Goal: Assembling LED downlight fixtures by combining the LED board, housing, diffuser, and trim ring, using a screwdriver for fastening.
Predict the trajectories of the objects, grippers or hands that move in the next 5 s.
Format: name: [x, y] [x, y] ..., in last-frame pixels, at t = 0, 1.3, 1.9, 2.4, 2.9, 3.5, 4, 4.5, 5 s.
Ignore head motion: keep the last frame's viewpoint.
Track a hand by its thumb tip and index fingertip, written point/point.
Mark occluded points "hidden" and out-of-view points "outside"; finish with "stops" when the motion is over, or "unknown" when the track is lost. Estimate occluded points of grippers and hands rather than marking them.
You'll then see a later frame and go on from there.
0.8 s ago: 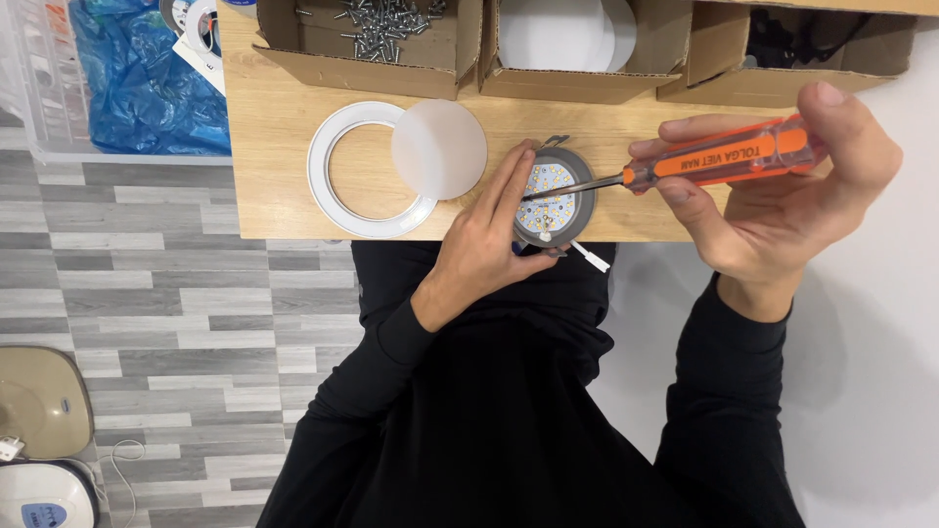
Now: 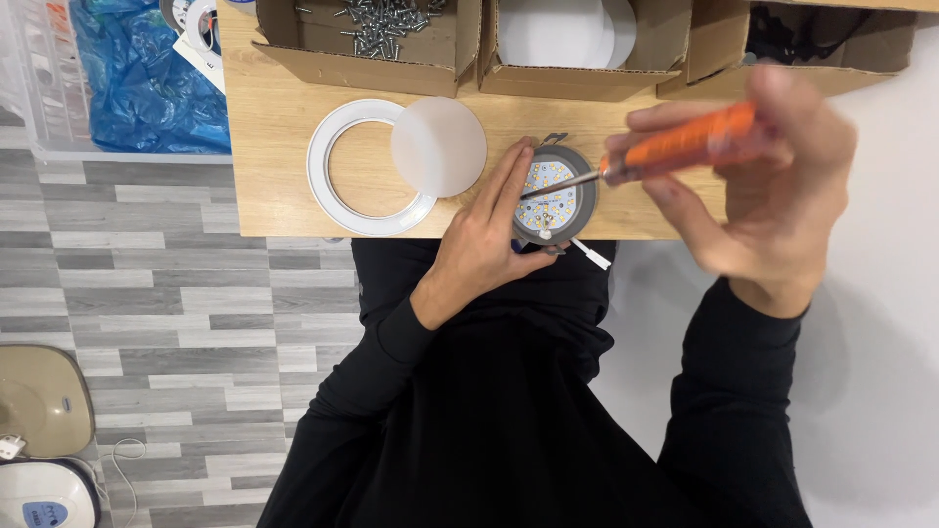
orange-handled screwdriver: [648, 158] [657, 183] [716, 201] [707, 205] [669, 220] [662, 225] [692, 217] [775, 227] [644, 244]
gray downlight housing with LED board: [552, 195] [553, 194] [551, 194] [551, 195] [551, 193] [551, 193] [551, 194] [551, 202] [573, 274]
left hand: [562, 246]/[527, 154] [562, 248]/[528, 154] [559, 246]/[527, 154] [562, 246]/[527, 154] [564, 244]/[527, 152] [563, 245]/[527, 153] [562, 245]/[528, 152] [560, 258]/[535, 157] [561, 334]/[576, 210]
right hand: [640, 183]/[768, 77] [636, 196]/[765, 116] [711, 194]/[872, 135] [692, 201]/[838, 148] [658, 236]/[766, 162] [645, 257]/[745, 161] [679, 232]/[794, 154] [809, 186]/[808, 134] [601, 231]/[597, 216]

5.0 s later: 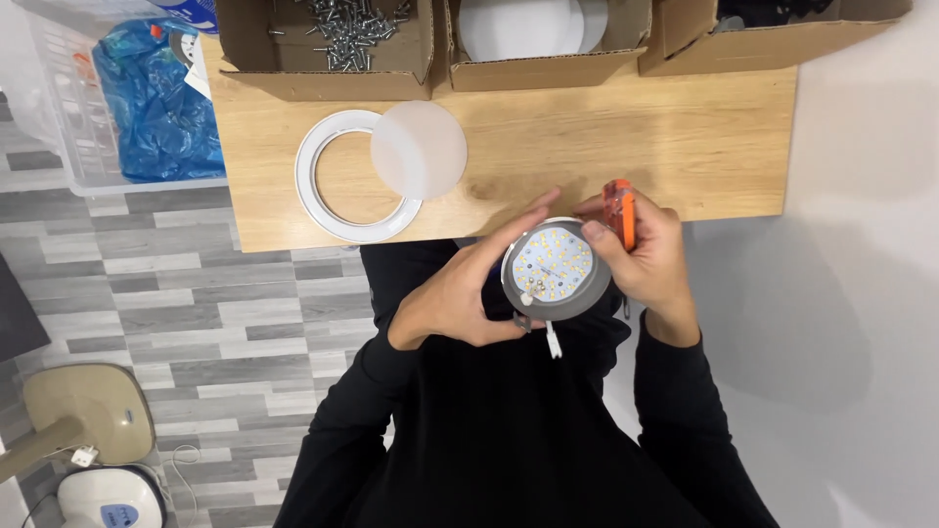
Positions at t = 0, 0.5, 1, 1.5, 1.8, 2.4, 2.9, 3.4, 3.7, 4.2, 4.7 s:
orange-handled screwdriver: [624, 232] [634, 211] [638, 226] [609, 264] [575, 284] [555, 260] [627, 188] [620, 177] stops
gray downlight housing with LED board: [556, 268] [548, 252] [543, 256] [524, 251] [351, 40] outside hidden hidden hidden hidden hidden
frosted round diffuser disc: [418, 150] [418, 150] [418, 150] [418, 150] [418, 150] [418, 150] [416, 149] [438, 157] [457, 177] [484, 172] [567, 26]
left hand: [545, 329]/[546, 204] [513, 306]/[506, 209] [500, 305]/[504, 219] [476, 294]/[484, 202] [341, 161]/outside outside [431, 222]/[418, 153] [396, 179]/[417, 167] [413, 194]/[417, 178] [434, 194]/[408, 132] [409, 251]/[375, 203]
right hand: [584, 222]/[580, 207] [612, 203]/[592, 201] [608, 218]/[595, 207] [589, 225]/[578, 197] [568, 223]/[582, 189] [543, 215]/[545, 178] [545, 151]/[556, 111] [508, 169]/[518, 135] [500, 179]/[497, 157] [537, 176]/[542, 163] [595, 37]/[593, 36]

